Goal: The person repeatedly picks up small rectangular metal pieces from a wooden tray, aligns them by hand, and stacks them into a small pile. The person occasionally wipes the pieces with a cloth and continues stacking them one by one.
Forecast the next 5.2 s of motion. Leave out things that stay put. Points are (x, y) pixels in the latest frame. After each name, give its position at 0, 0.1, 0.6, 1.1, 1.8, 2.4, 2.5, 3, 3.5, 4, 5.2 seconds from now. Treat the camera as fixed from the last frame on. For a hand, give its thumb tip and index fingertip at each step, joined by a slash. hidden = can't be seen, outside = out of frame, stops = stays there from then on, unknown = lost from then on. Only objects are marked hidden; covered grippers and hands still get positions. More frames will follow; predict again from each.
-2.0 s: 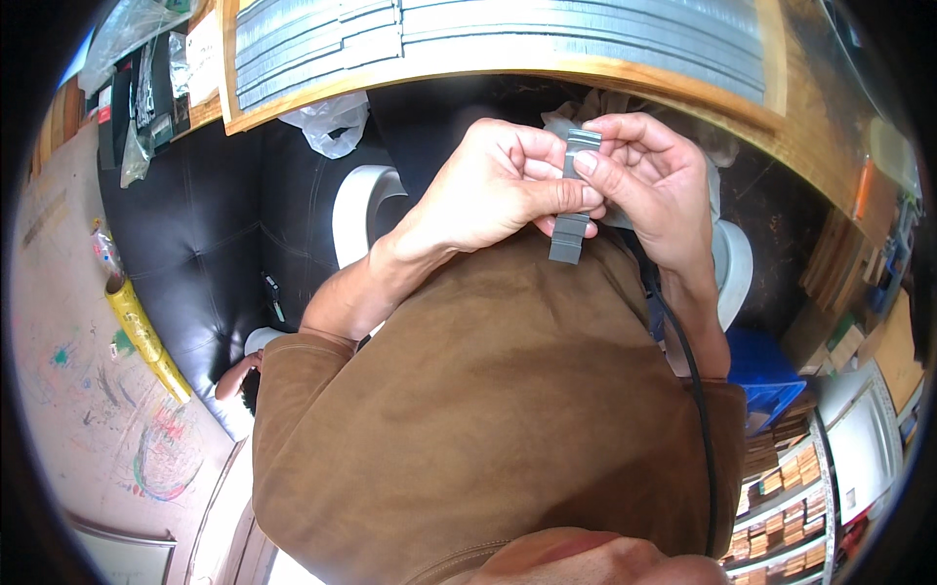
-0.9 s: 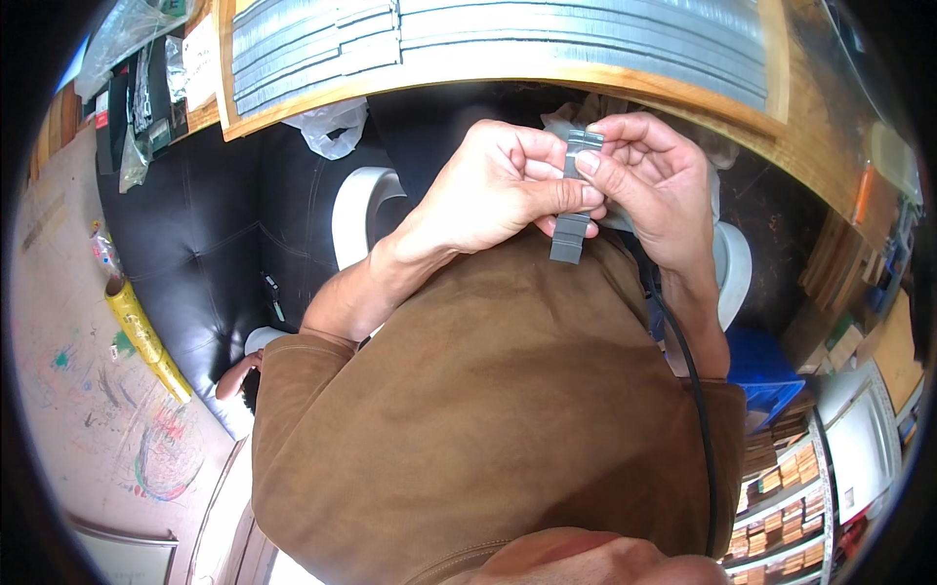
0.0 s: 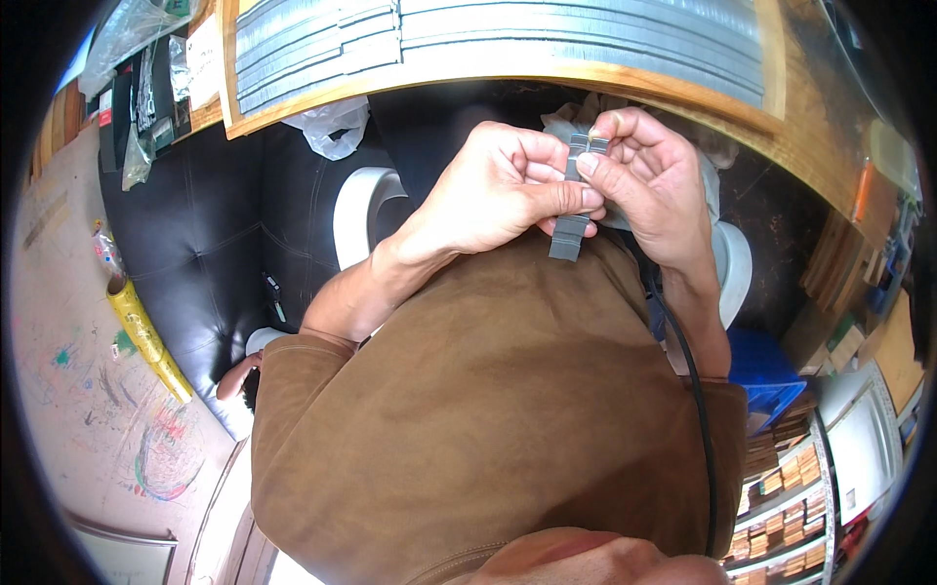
stack of thin grey metal needles: (575, 195) (576, 195) (575, 193) (576, 198) (587, 157) outside hidden hidden hidden hidden hidden
left hand: (594, 196)/(599, 187) (596, 197)/(600, 187) (593, 189)/(599, 182) (591, 200)/(600, 187) (592, 181)/(600, 167) outside outside outside unknown
right hand: (585, 156)/(586, 133) (585, 157)/(586, 132) (593, 158)/(589, 132) (593, 161)/(583, 154) (867, 171)/(861, 158) unknown

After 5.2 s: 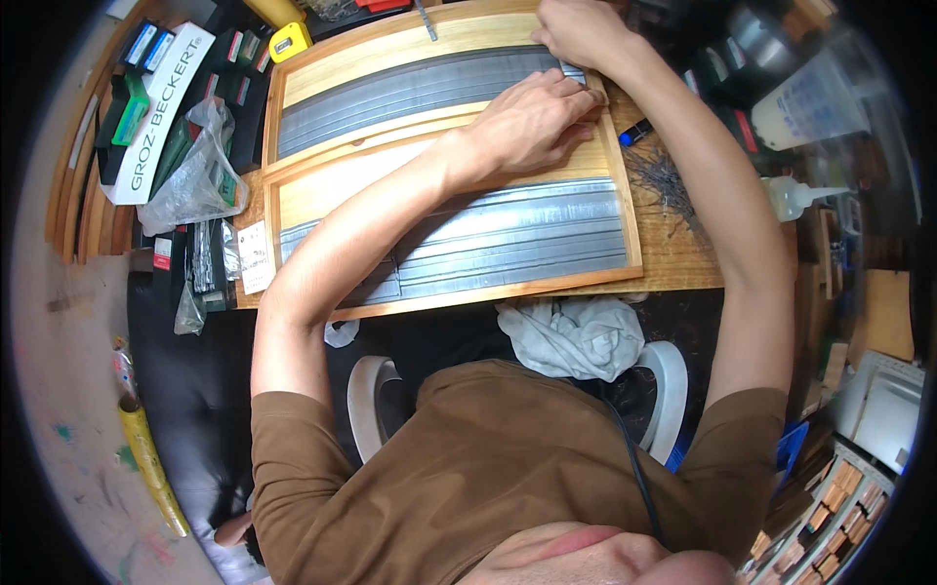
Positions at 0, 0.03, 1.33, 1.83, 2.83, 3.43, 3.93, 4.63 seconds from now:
left hand: (590, 129)/(599, 97) (589, 130)/(598, 97) (582, 131)/(522, 97) (590, 96)/(531, 96) (335, 141)/(320, 150) (443, 323)/(421, 285) (435, 319)/(411, 291) (430, 312)/(411, 289)
right hand: (550, 30)/(561, 30) (550, 31)/(559, 30) (662, 234)/(664, 226) (657, 231)/(660, 224) (662, 197)/(656, 181) (409, 206)/(398, 178) (404, 179)/(394, 173) (415, 250)/(427, 241)

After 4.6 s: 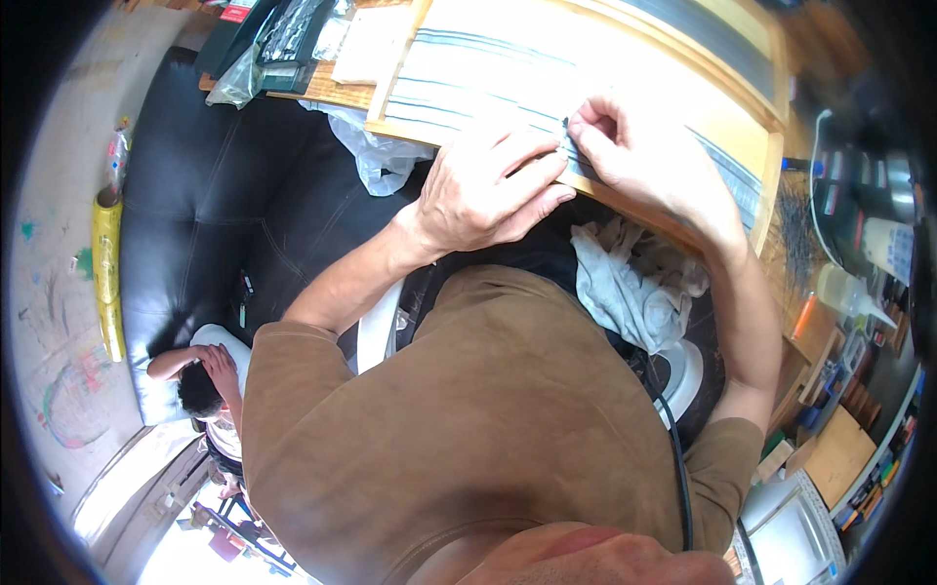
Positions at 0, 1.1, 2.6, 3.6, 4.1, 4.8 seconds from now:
stack of thin grey metal needles: hidden (542, 107) (622, 259) (619, 275) (615, 285) (620, 289)
left hand: (563, 195)/(563, 160) (564, 188)/(565, 158) (642, 262)/(639, 256) (640, 278)/(641, 263) (630, 288)/(643, 257) (638, 294)/(649, 267)
right hand: (582, 126)/(588, 126) (555, 61)/(564, 64) (602, 307)/(607, 296) (652, 324)/(658, 314) (765, 338)/(735, 304) (769, 340)/(737, 301)

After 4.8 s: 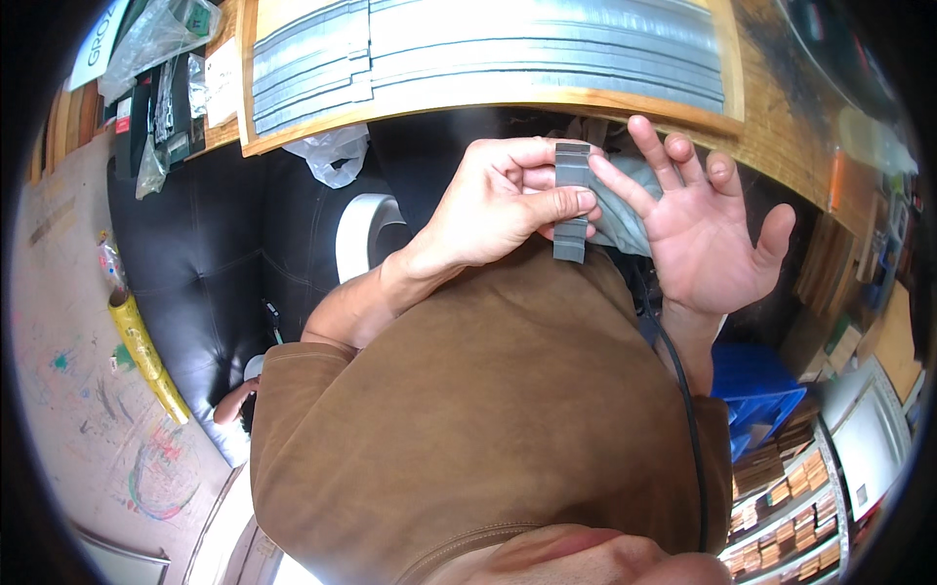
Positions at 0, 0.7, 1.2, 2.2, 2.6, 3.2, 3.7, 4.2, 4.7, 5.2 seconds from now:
stack of thin grey metal needles: (571, 200) (582, 212) (584, 215) (590, 183) (630, 195) (606, 236) (603, 212) (599, 186) (595, 149) (586, 168)
crumpled white cloth: (621, 214) (621, 214) (621, 214) (646, 207) (655, 217) (633, 219) (633, 216) (642, 215) (618, 219) (631, 205)
left hand: (592, 199)/(602, 161) (599, 209)/(610, 172) (601, 211)/(612, 182) (604, 211)/(607, 191) (638, 217)/(644, 204) (624, 239)/(627, 227) (624, 230)/(628, 217) (614, 208)/(619, 188) (614, 153)/(621, 156) (591, 137)/(599, 142)
right hand: (792, 221)/(722, 173) (789, 208)/(716, 161) (773, 248)/(701, 172) (677, 195)/(700, 167) (681, 223)/(680, 202) (628, 200)/(636, 176) (614, 205)/(640, 165) (671, 174)/(672, 168) (606, 181)/(625, 158) (653, 189)/(674, 160)

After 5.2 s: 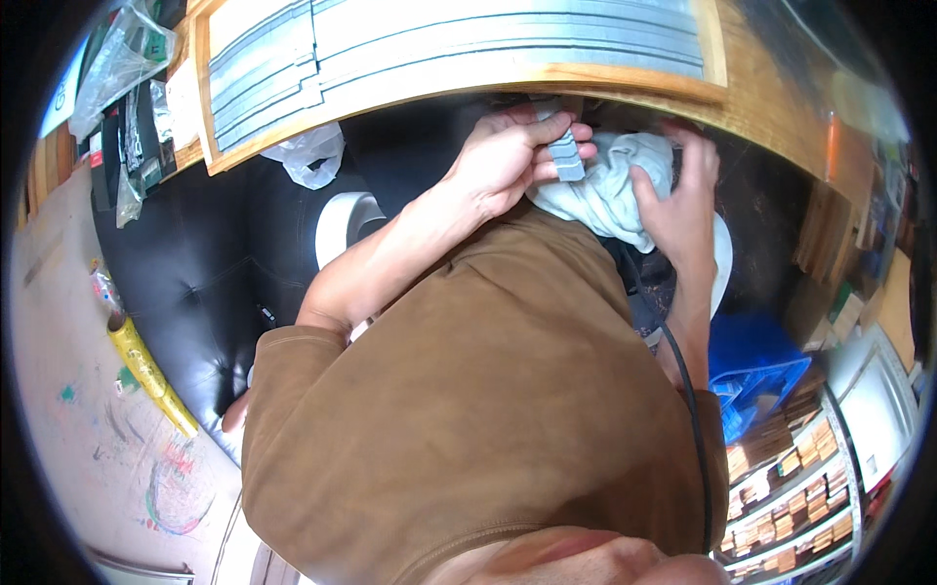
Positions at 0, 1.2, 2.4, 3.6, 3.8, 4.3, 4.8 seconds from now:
stack of thin grey metal needles: (564, 148) (557, 158) (544, 200) (517, 172) (513, 183) outside outside
crumpled white cloth: (615, 183) (593, 158) stops
left hand: (566, 115)/(576, 120) (577, 163)/(579, 151) (562, 190)/(580, 186) (526, 181)/(536, 166) (523, 174)/(546, 155) outside outside
right hand: (637, 165)/(657, 133) (570, 226)/(580, 199) (550, 153)/(538, 149) (518, 180)/(512, 155) (517, 186)/(509, 160) outside outside

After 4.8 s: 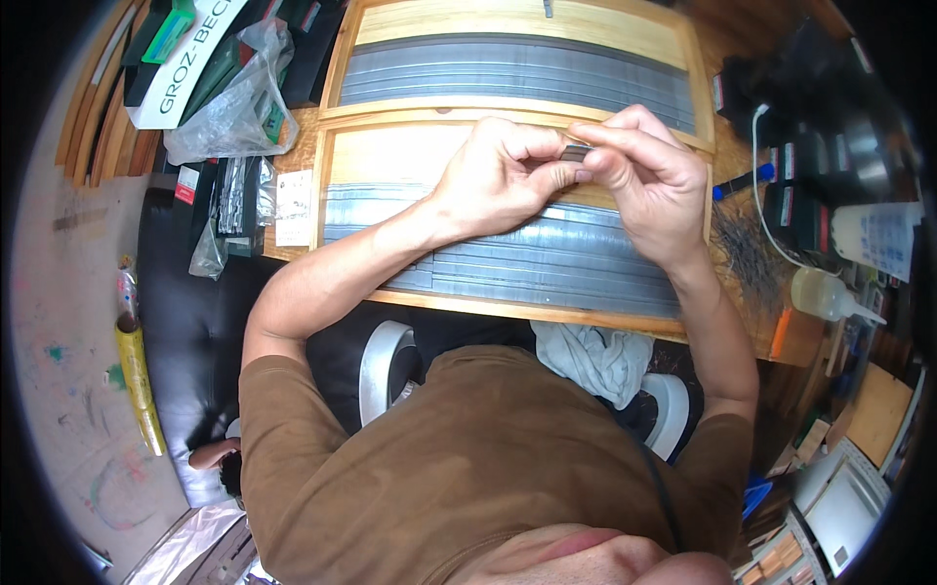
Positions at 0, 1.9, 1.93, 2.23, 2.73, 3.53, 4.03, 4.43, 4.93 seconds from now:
left hand: (582, 170)/(573, 180) (584, 174)/(592, 171) (583, 175)/(591, 172) (575, 180)/(588, 169) (577, 180)/(584, 179) (573, 183)/(588, 170) (582, 185)/(590, 183) stops
right hand: (571, 163)/(570, 137) (576, 164)/(574, 138) (575, 166)/(571, 142) (575, 170)/(571, 149) (581, 169)/(573, 144) (574, 174)/(572, 156) stops

